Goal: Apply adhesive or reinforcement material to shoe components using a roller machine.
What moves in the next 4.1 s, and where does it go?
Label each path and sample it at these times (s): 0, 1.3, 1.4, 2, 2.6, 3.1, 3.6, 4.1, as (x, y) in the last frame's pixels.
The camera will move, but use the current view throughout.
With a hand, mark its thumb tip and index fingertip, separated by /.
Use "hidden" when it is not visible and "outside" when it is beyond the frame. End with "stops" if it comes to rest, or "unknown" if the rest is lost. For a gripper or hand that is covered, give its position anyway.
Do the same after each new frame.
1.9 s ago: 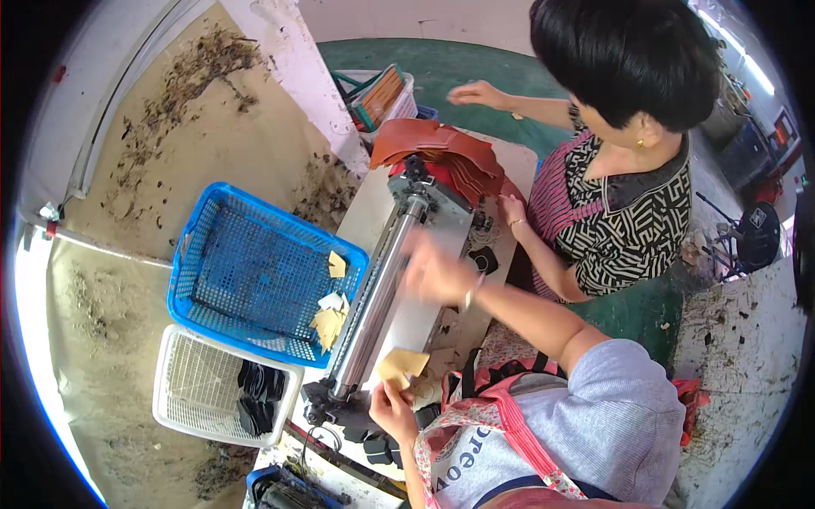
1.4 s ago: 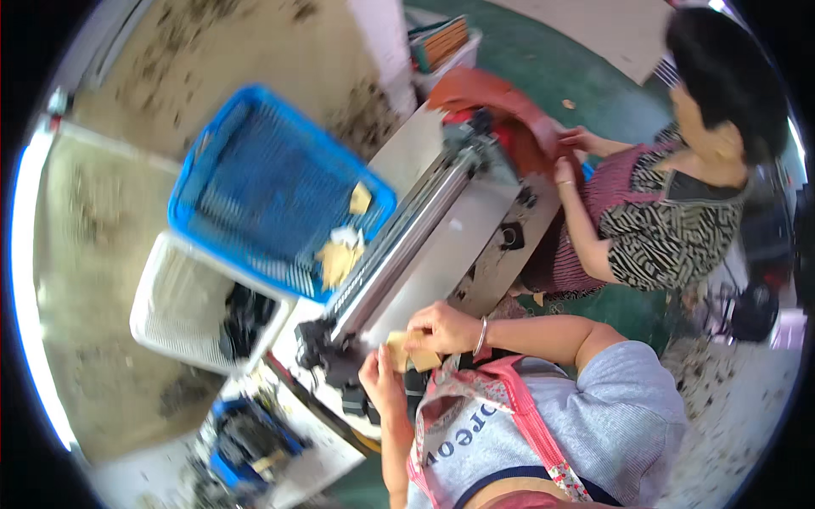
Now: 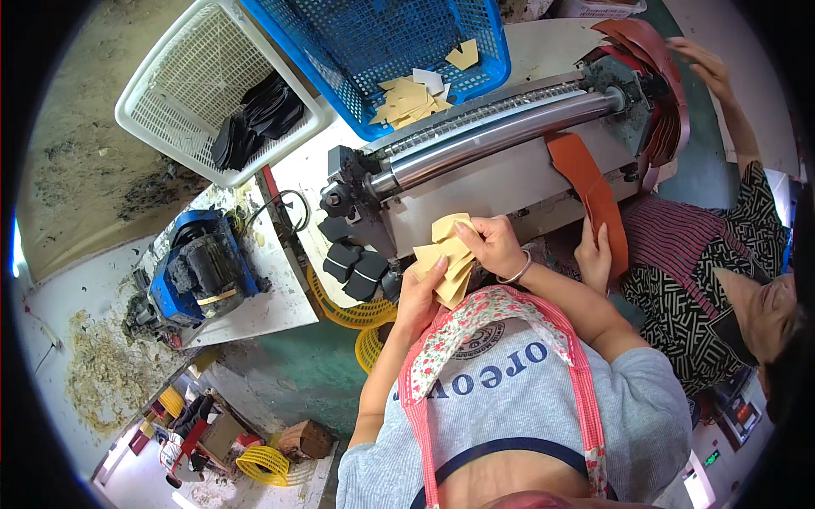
stack of tan shoe pieces: (448, 258) (428, 248) (428, 241) (432, 236) (437, 255) (475, 276) (494, 289) (474, 228)
left hand: (443, 259)/(449, 251) (429, 230)/(435, 230) (430, 228)/(434, 230) (429, 212)/(437, 220) (434, 246)/(446, 254) (459, 273)/(452, 271) (481, 233)/(471, 215) (476, 246)/(472, 231)
right hand: (454, 232)/(462, 239) (458, 210)/(464, 213) (455, 201)/(462, 212) (450, 243)/(456, 245) (475, 207)/(478, 223) (484, 269)/(491, 277) (506, 287)/(509, 294) (491, 233)/(489, 241)

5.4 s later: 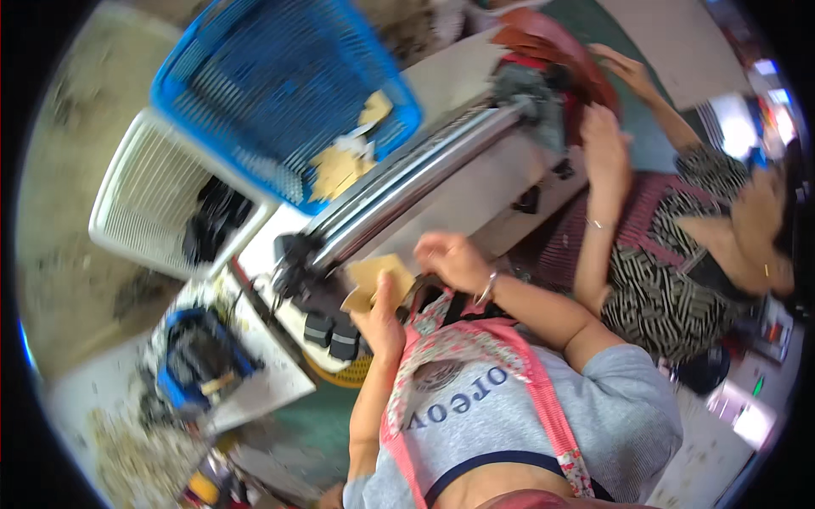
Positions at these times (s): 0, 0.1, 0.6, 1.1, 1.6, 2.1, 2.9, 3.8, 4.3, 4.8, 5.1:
stack of tan shoe pieces: (377, 282) (385, 284) (406, 339) (372, 297) (370, 306) (383, 298) (380, 301) (376, 306) (374, 284) (328, 291) (373, 289)
left hand: (382, 276)/(380, 273) (385, 277)/(388, 274) (410, 317)/(409, 304) (382, 290)/(372, 293) (372, 301)/(367, 289) (390, 299)/(386, 285) (384, 305)/(377, 296) (381, 309)/(371, 303) (380, 303)/(370, 290) (346, 294)/(359, 299) (376, 297)/(367, 292)
right hand: (414, 256)/(417, 260) (408, 285)/(417, 279) (425, 334)/(424, 340) (395, 293)/(397, 286) (390, 294)/(394, 292) (394, 275)/(401, 277) (392, 267)/(397, 268) (407, 250)/(413, 258) (398, 276)/(409, 283) (384, 237)/(379, 247) (392, 263)/(398, 273)

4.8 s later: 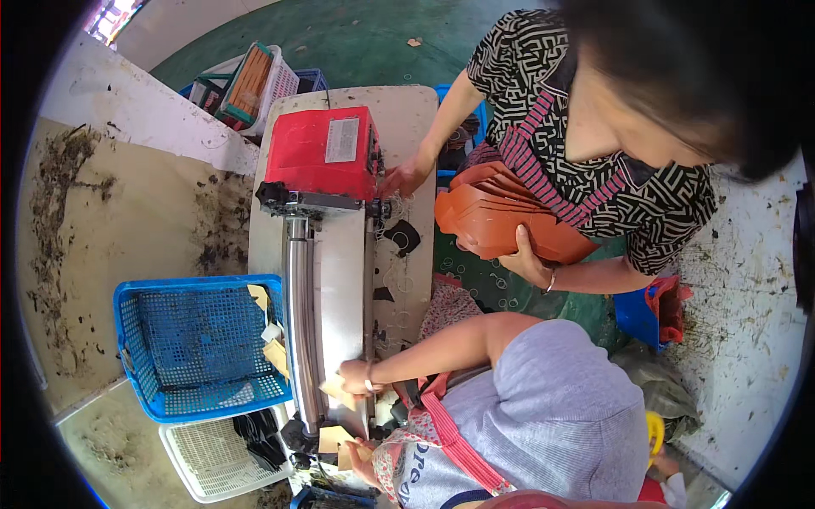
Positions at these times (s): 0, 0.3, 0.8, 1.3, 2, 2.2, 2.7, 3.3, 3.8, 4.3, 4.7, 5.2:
stack of tan shoe pieces: (336, 444) (357, 426) (374, 439) (370, 422) (368, 419) (367, 418) (369, 414) (370, 418) (361, 428) (361, 420) (381, 411) (378, 408)
left hand: (348, 438)/(361, 432) (364, 430)/(360, 426) (371, 429)/(373, 421) (377, 434)/(382, 422) (377, 431)/(382, 425) (377, 431)/(381, 423) (381, 430)/(384, 422) (382, 430)/(389, 425) (376, 436)/(380, 433) (371, 422)/(371, 417) (373, 402)/(366, 396) (389, 411)/(381, 406)
right hand: (340, 382)/(344, 389) (350, 406)/(364, 403) (378, 429)/(370, 419) (371, 415)/(366, 408) (367, 418)/(371, 414) (366, 412)/(372, 409) (369, 408)/(380, 406) (370, 411)/(388, 407) (360, 418)/(373, 413) (369, 425)/(376, 419) (382, 409)/(394, 410) (377, 407)/(391, 404)

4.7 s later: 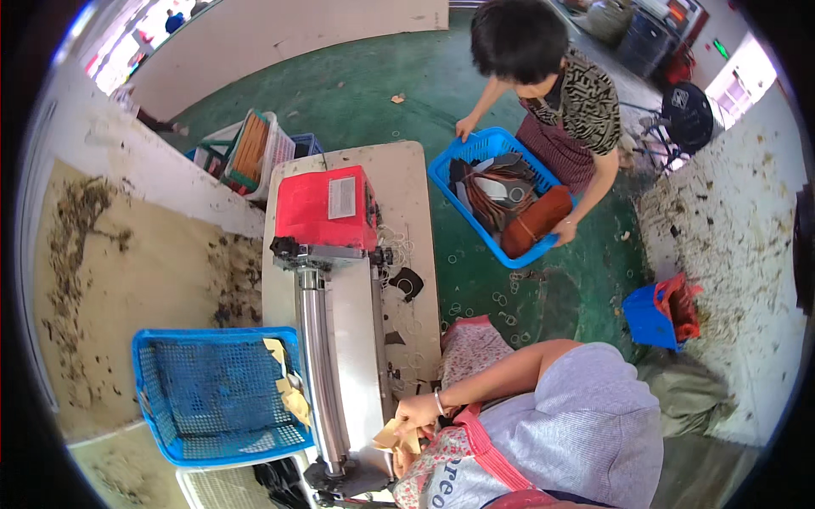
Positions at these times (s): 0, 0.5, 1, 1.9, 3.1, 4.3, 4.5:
stack of tan shoe pieces: (397, 438) (395, 436) (393, 459) (389, 451) (358, 410) hidden hidden
left hand: (388, 431)/(382, 427) (407, 440)/(398, 436) (409, 463)/(408, 460) (391, 455)/(397, 440) (422, 459)/(435, 458) (424, 467)/(411, 476) (387, 472)/(358, 472)
right hand: (397, 434)/(410, 435) (391, 432)/(406, 430) (395, 408)/(404, 407) (355, 392)/(361, 388) (354, 401)/(366, 399) (406, 380)/(411, 374) (410, 397)/(416, 387)

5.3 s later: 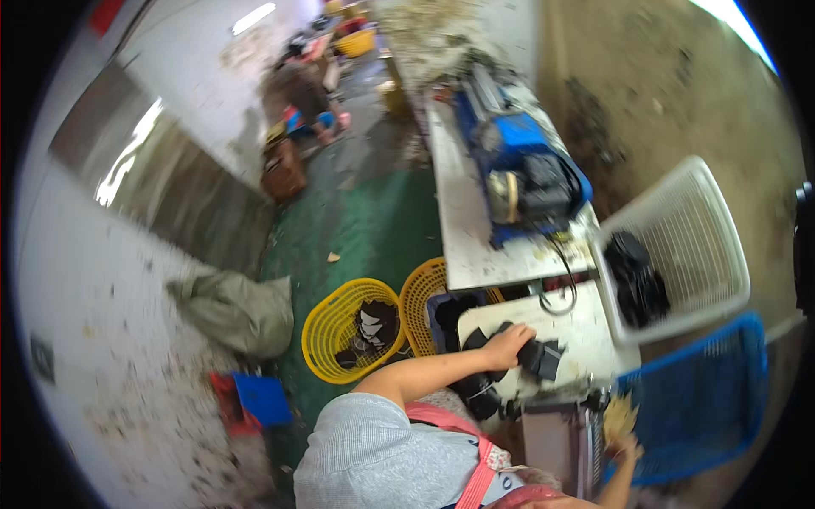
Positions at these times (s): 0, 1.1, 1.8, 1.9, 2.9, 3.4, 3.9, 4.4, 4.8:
stack of black fabric pieces: (528, 352) (478, 370) (503, 357) (504, 356) (546, 427) (545, 486) (539, 447) (516, 451) (520, 464)
left hand: (516, 356)/(534, 338) (477, 383)/(476, 354) (504, 369)/(505, 347) (504, 368)/(505, 346) (544, 429)/(550, 419) (546, 440)/(566, 420) (533, 447)/(542, 442) (518, 447)/(520, 447) (519, 461)/(523, 457)
right hand: (623, 425)/(634, 421) (617, 431)/(634, 433) (607, 404)/(612, 407) (612, 399)/(616, 402) (528, 452)/(548, 441) (534, 495)/(539, 489) (586, 448)/(597, 452) outside outside

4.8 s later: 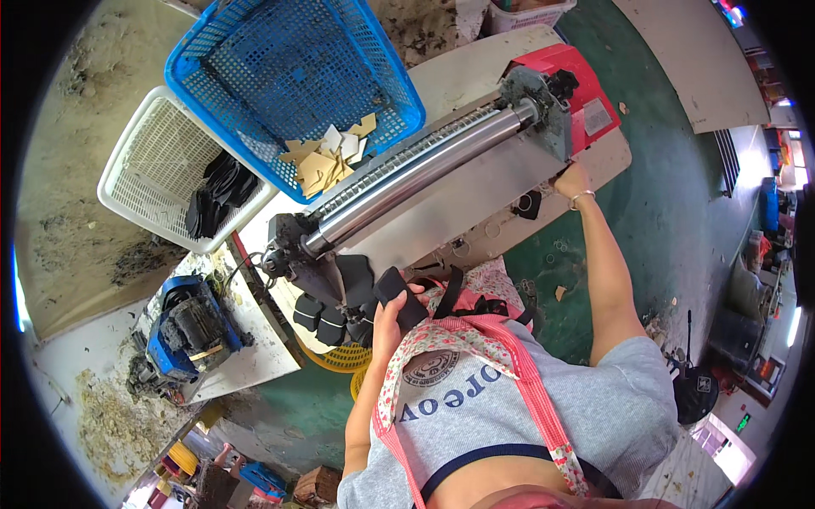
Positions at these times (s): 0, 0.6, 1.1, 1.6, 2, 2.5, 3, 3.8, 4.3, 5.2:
stack of black fabric pieces: (400, 298) (401, 301) (395, 282) (384, 286) (409, 262) (398, 276) (405, 267) (402, 255) (404, 264) (411, 275)
black fabric piece: hidden hidden hidden (443, 220) (378, 139) stops
left hand: (401, 295)/(405, 278) (386, 291)/(417, 295) (397, 282)/(406, 274) (382, 282)/(386, 273) (413, 264)/(415, 265) (396, 274)/(399, 266) (401, 267)/(399, 258) (394, 250)/(400, 247) (402, 268)/(400, 274) (418, 274)/(412, 282)
right hand: (554, 181)/(565, 175) (555, 183)/(564, 177) (419, 302)/(416, 287) (464, 222)/(457, 223) (432, 277)/(428, 266) (446, 254)/(443, 252) (446, 245)/(444, 242) (434, 220)/(428, 214) (441, 241)/(437, 237) (427, 275)/(421, 268)

